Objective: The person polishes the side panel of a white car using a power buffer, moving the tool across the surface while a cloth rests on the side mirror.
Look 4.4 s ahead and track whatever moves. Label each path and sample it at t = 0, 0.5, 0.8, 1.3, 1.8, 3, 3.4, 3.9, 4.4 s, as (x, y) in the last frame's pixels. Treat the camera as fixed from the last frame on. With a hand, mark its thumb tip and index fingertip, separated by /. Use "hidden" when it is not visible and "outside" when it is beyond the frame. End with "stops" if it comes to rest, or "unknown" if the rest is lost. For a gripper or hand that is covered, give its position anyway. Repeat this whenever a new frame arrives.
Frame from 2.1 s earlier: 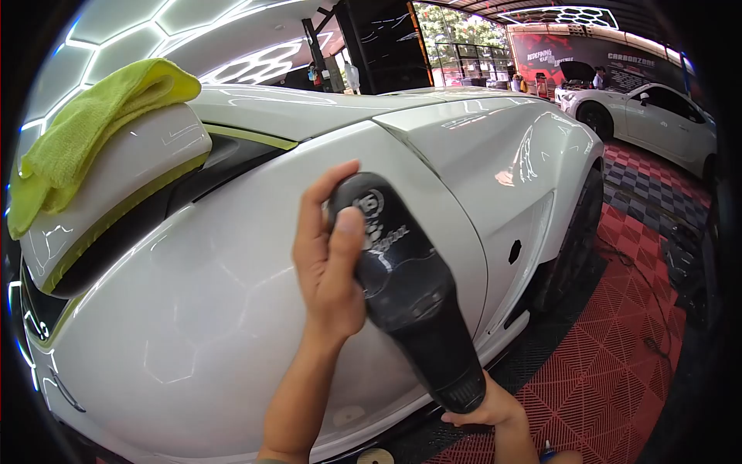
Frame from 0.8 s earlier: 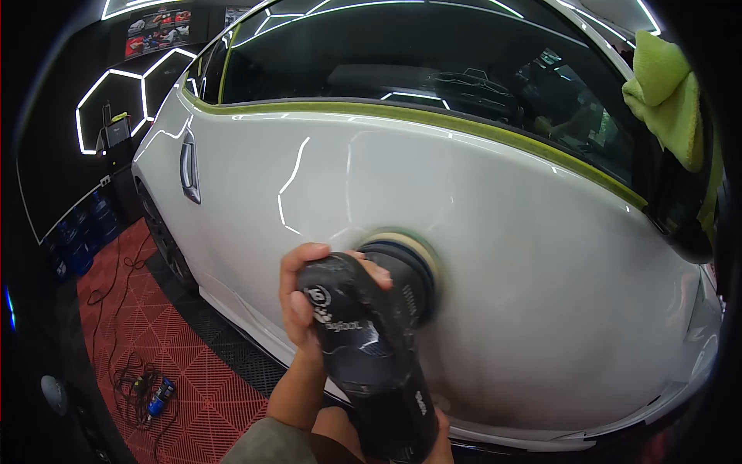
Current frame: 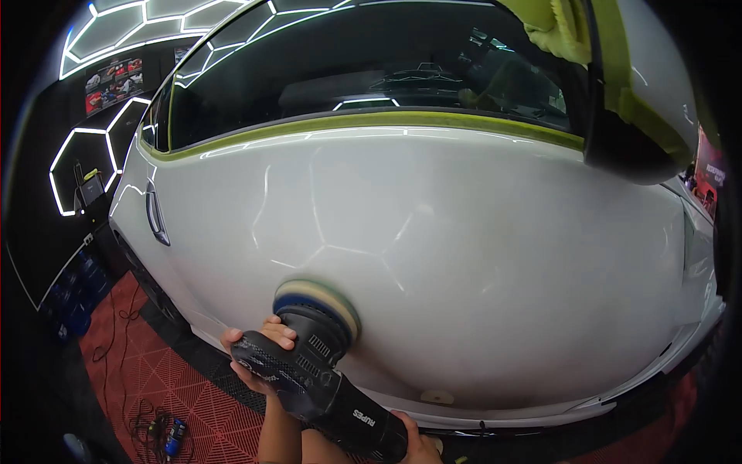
black Rupes power polisher: (319, 383) (501, 411) (600, 398) (647, 385) (672, 348) (646, 369) (664, 341) (673, 312) (611, 382)
left hand: (227, 358)/(239, 324) (496, 430)/(515, 385) (646, 392)/(652, 352) (688, 368)/(696, 342) (703, 310)/(702, 280) (684, 332)/(684, 296) (696, 295)/(694, 254) (707, 245)/(703, 215) (642, 367)/(651, 324)
right hand: (374, 456)/(395, 414) outside/(515, 423) (558, 463)/(576, 418) (592, 450)/(613, 411) (624, 425)/(631, 409) (591, 457)/(599, 416) (615, 439)/(620, 401) (613, 432)/(621, 401) (585, 462)/(602, 418)

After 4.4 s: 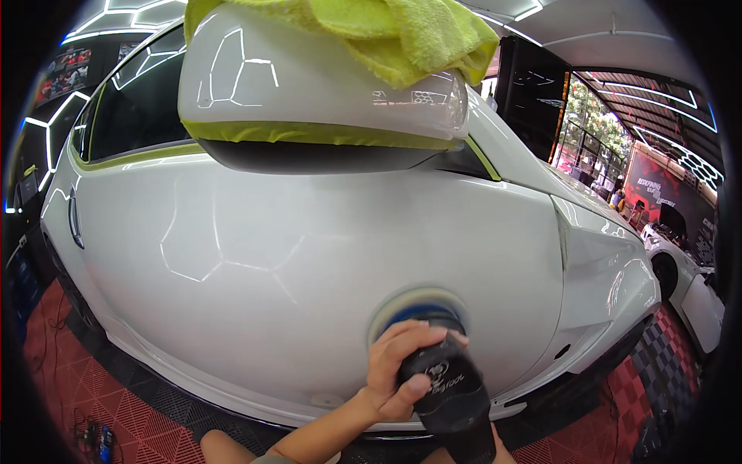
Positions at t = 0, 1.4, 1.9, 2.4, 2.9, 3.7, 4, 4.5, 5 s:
black Rupes power polisher: (446, 389) (372, 414) (408, 321) (357, 357) (292, 335) (279, 247) (269, 262) (241, 376) (201, 246)
left hand: (430, 377)/(443, 330) (299, 415)/(301, 377) (299, 247)/(304, 198) (247, 323)/(251, 275) (176, 286)/(196, 239) (169, 177)/(183, 137) (156, 196)/(172, 156) (150, 355)/(153, 315) (120, 185)/(138, 152)
right hand: outside/(474, 423) outside/(434, 422) (465, 441)/(472, 375) (431, 460)/(449, 395) (391, 456)/(404, 384) (408, 405)/(430, 314) (409, 403)/(415, 319) outside/(362, 407) (318, 408)/(339, 326)

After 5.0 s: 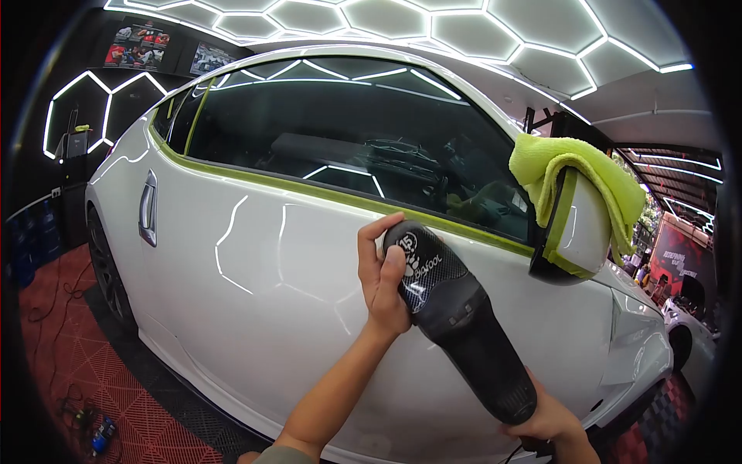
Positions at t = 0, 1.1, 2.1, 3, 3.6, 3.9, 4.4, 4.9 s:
black Rupes power polisher: (456, 316) (388, 289) (309, 296) (249, 366) (267, 280) (254, 376) (315, 417) (488, 436)
left hand: (395, 244)/(396, 210) (314, 209)/(327, 183) (236, 227)/(256, 204) (180, 331)/(188, 306) (202, 199)/(221, 177) (188, 328)/(199, 301) (253, 391)/(272, 362) (515, 438)/(522, 404)
right hand: (502, 429)/(505, 375) (446, 419)/(458, 357) (388, 427)/(400, 357) (330, 458)/(338, 409) (326, 399)/(346, 336) outside/(335, 415) outside/(373, 439) outside/(484, 457)

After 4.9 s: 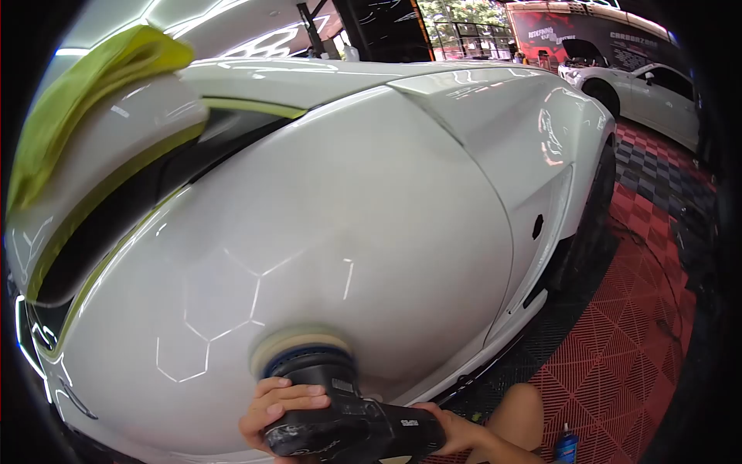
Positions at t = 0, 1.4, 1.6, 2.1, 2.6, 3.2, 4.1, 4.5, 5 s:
black Rupes power polisher: (339, 415) (261, 418) (177, 441) (144, 451) (134, 442) (203, 415) (532, 254) (505, 232) (264, 360)
left hand: outside/(266, 405) (149, 441)/(147, 387) (110, 444)/(109, 403) (96, 443)/(89, 415) (81, 428)/(72, 402) (102, 401)/(100, 359) (536, 166)/(523, 136) (477, 145)/(461, 110) (99, 349)/(123, 287)
right hand: (421, 451)/(410, 402) outside/(370, 420) outside/(278, 449) outside/(212, 461) outside/(204, 449) outside/(326, 431) (545, 385)/(525, 356) (522, 390)/(509, 354) (405, 458)/(414, 402)

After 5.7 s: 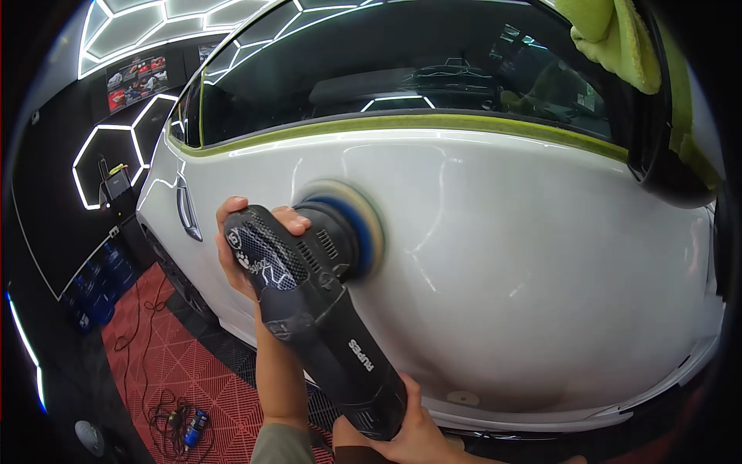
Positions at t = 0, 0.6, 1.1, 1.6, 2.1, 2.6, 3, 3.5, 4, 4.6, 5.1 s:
black Rupes power polisher: (319, 307) (331, 296) (593, 343) (681, 334) hidden hidden hidden (679, 326) (661, 329) (600, 294) (465, 276)
left hand: (212, 237)/(242, 193) (214, 214)/(245, 166) (600, 268)/(619, 194) (717, 264)/(713, 221) unknown
right hand: (363, 434)/(400, 367) (382, 435)/(403, 365) (559, 458)/(578, 395) (623, 445)/(646, 383) (656, 426)/(677, 372) (667, 416)/(682, 363) (666, 415)/(678, 358) (647, 430)/(659, 363) (641, 434)/(652, 363) (600, 431)/(623, 358) (516, 445)/(549, 350)

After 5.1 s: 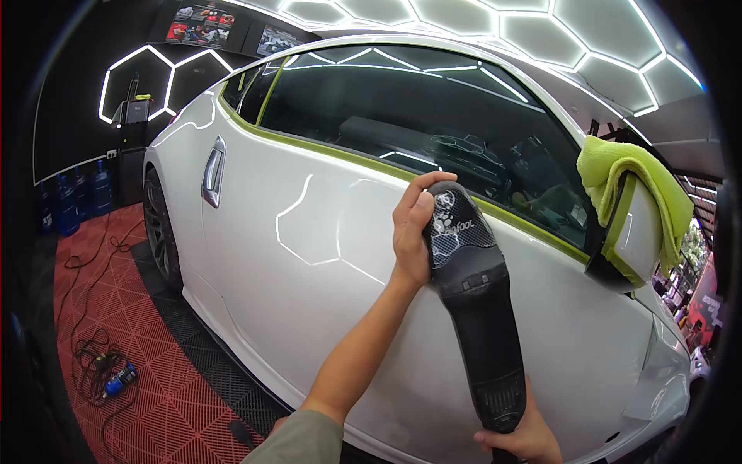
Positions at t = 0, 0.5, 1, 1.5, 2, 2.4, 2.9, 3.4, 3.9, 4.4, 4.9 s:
black Rupes power polisher: (475, 296) (376, 251) (439, 285) (522, 336) (467, 352) (578, 383) (619, 375) (625, 369) (640, 388) (641, 405) (649, 380)
left hand: (424, 188)/(449, 173) (313, 157)/(343, 140) (373, 184)/(404, 165) (493, 246)/(512, 227) (386, 273)/(411, 237) (561, 333)/(562, 297) (598, 334)/(600, 316) (608, 323)/(604, 314) (661, 335)/(653, 331) (670, 354)/(671, 337) (677, 319)/(677, 311)
right hand: (477, 433)/(504, 373) (398, 389)/(433, 324) (456, 423)/(483, 356) (510, 460)/(533, 415) (485, 453)/(502, 392) (574, 463)/(584, 414) (622, 441)/(624, 396) (625, 442)/(628, 396) outside/(606, 444) outside outside/(596, 449)

